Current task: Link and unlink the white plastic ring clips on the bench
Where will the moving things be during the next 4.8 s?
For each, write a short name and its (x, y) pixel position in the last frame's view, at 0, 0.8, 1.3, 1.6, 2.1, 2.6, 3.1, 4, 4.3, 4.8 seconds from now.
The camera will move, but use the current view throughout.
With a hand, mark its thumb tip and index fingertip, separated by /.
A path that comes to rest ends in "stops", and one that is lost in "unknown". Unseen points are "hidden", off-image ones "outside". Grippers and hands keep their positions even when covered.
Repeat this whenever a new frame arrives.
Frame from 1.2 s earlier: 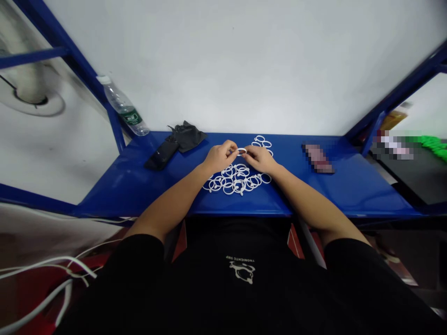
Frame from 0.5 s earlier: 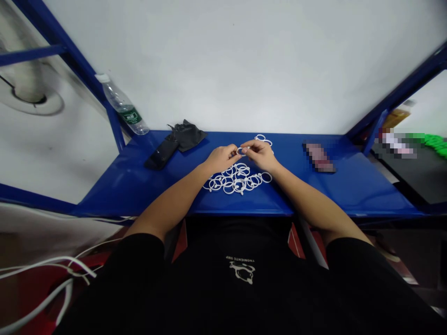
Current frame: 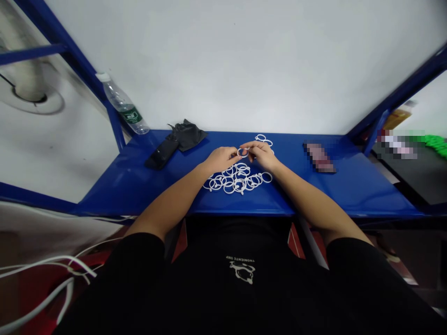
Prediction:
white plastic ring clip: (243, 152) (255, 146) hidden hidden hidden hidden hidden hidden hidden hidden
white plastic ring clip: hidden hidden (236, 165) (236, 156) (241, 152) (243, 153) (243, 154) (258, 144) (256, 145) hidden
white plastic ring clip: hidden hidden hidden hidden hidden hidden hidden (242, 168) (238, 166) (236, 159)
left hand: (239, 157)/(237, 159) (240, 165)/(239, 165) (234, 163)/(235, 164) (233, 153)/(237, 153) (237, 152)/(236, 157) (238, 154)/(238, 157) (239, 155)/(239, 158) (239, 166)/(240, 165) (240, 167)/(244, 161) (235, 155)/(239, 149)
right hand: (247, 150)/(240, 149) (256, 149)/(250, 143) (240, 164)/(239, 161) (237, 162)/(235, 157) (244, 152)/(239, 149) (246, 151)/(239, 151) (247, 152)/(242, 153) (258, 144)/(254, 140) (252, 146)/(249, 143) (239, 163)/(239, 153)

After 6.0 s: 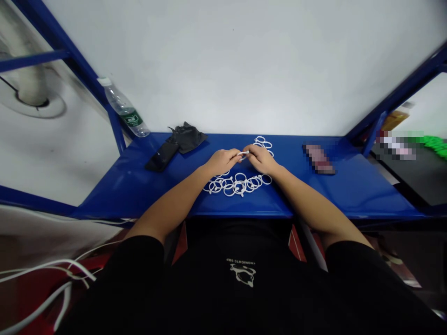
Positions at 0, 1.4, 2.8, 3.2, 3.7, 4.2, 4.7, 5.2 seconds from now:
white plastic ring clip: hidden (228, 168) (243, 158) (246, 150) (261, 143) hidden hidden hidden
white plastic ring clip: hidden hidden hidden (231, 168) (232, 169) (233, 169) (235, 162) (238, 159)
left hand: (239, 156)/(242, 157) (230, 166)/(231, 165) (243, 160)/(241, 162) (239, 156)/(242, 151) (240, 167)/(243, 163) (233, 166)/(232, 167) (231, 158)/(233, 159) (235, 159)/(238, 158)
right hand: (247, 154)/(241, 155) (248, 153)/(243, 151) (247, 159)/(245, 160) (252, 149)/(247, 148) (260, 143)/(256, 140) (243, 163)/(238, 162) (241, 167)/(233, 165) (243, 160)/(236, 161)

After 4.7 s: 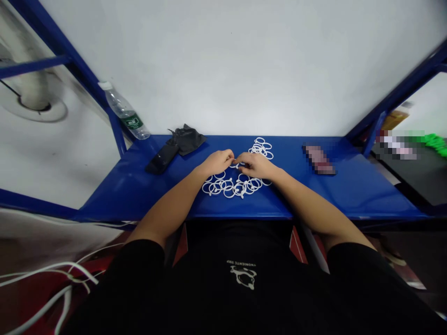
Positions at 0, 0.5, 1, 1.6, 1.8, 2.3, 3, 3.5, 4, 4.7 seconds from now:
white plastic ring clip: (235, 164) (238, 160) (240, 164) (240, 166) (241, 166) (243, 161) (245, 157) hidden hidden hidden
white plastic ring clip: hidden hidden hidden hidden hidden (220, 174) (229, 164) (239, 166) (243, 158) (256, 148)
left hand: (231, 160)/(233, 161) (235, 161)/(238, 159) (239, 163)/(235, 165) (239, 162)/(234, 166) (240, 163)/(235, 166) (238, 162)/(237, 159) (228, 161)/(225, 162) (239, 161)/(238, 163) (241, 160)/(241, 161) (248, 179)/(246, 173)
right hand: (241, 168)/(233, 166) (243, 162)/(236, 162) (244, 162)/(240, 162) (245, 162)/(239, 162) (245, 162)/(241, 163) (248, 159)/(240, 159) (245, 156)/(240, 153) (243, 160)/(239, 162) (245, 160)/(241, 161) (253, 149)/(250, 142)

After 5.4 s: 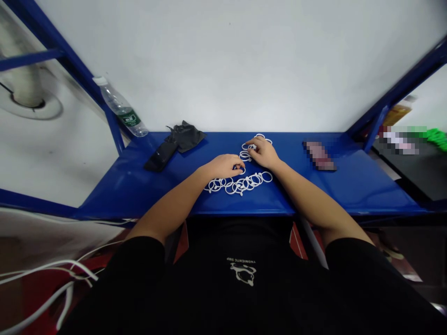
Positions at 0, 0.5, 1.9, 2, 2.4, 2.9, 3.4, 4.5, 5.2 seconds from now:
white plastic ring clip: (239, 169) (244, 156) (241, 161) (241, 161) (242, 159) (243, 161) (243, 159) (246, 148) hidden
white plastic ring clip: hidden hidden hidden hidden hidden hidden hidden (229, 170) (240, 162)
left hand: (241, 171)/(243, 170) (240, 160)/(244, 161) (239, 156)/(238, 158) (239, 156)/(239, 157) (240, 156)/(240, 157) (241, 158)/(241, 158) (242, 158)/(244, 158) (227, 169)/(230, 170) (238, 161)/(242, 153)
right hand: (249, 149)/(244, 146) (249, 154)/(240, 152) (244, 155)/(238, 156) (244, 156)/(238, 157) (245, 157)/(241, 158) (247, 157)/(242, 160) (248, 156)/(243, 159) (249, 149)/(244, 150) (237, 163)/(243, 161)

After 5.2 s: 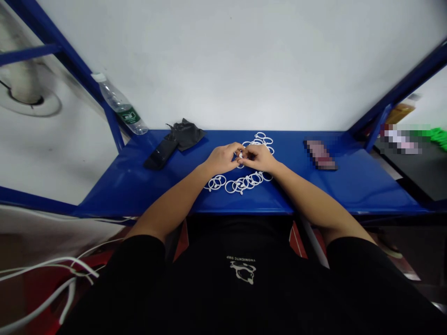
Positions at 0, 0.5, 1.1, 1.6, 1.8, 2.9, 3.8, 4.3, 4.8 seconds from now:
white plastic ring clip: (240, 160) (242, 164) (245, 156) (251, 162) (251, 162) hidden hidden hidden hidden
white plastic ring clip: hidden hidden hidden hidden (244, 174) (244, 153) (244, 156) (244, 155) (249, 147)
left hand: (238, 160)/(242, 152) (241, 158)/(245, 159) (242, 158)/(243, 157) (247, 177)/(245, 169) (248, 177)/(248, 173) (240, 159)/(243, 158) (240, 156)/(241, 155) (240, 157)/(242, 155) (248, 179)/(251, 171)
right hand: (237, 161)/(244, 159) (245, 159)/(246, 161) (248, 156)/(243, 158) (252, 148)/(245, 145) (251, 149)/(243, 147) (246, 149)/(242, 150) (247, 157)/(243, 157) (248, 155)/(243, 155) (251, 148)/(245, 145)

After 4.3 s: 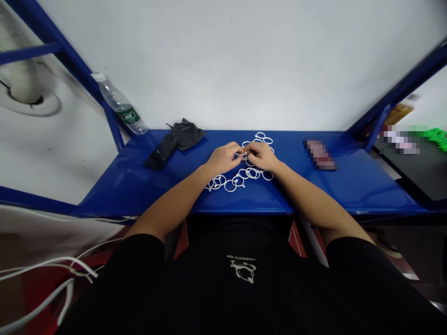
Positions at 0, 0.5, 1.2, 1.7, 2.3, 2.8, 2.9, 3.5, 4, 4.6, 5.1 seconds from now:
white plastic ring clip: (244, 154) (249, 146) hidden hidden hidden hidden hidden hidden hidden hidden hidden
white plastic ring clip: hidden (250, 172) (249, 163) (244, 147) (244, 153) (242, 156) (241, 158) (244, 156) hidden hidden hidden
white plastic ring clip: hidden hidden hidden (242, 173) (242, 173) (242, 173) (242, 173) (242, 173) (239, 155) stops
left hand: (240, 156)/(242, 155) (248, 179)/(251, 170) (246, 166)/(244, 170) (242, 152)/(244, 154) (242, 160)/(244, 160) (242, 155)/(240, 155) (242, 155)/(239, 156) (243, 165)/(241, 162) (238, 158)/(242, 155) (238, 157)/(242, 139) (237, 158)/(242, 139)
right hand: (248, 154)/(243, 155) (251, 148)/(245, 144) (249, 149)/(243, 147) (246, 150)/(241, 148) (245, 154)/(245, 152) (247, 156)/(243, 155) (247, 156)/(243, 155) (246, 156)/(244, 158) (243, 155)/(241, 155) stops

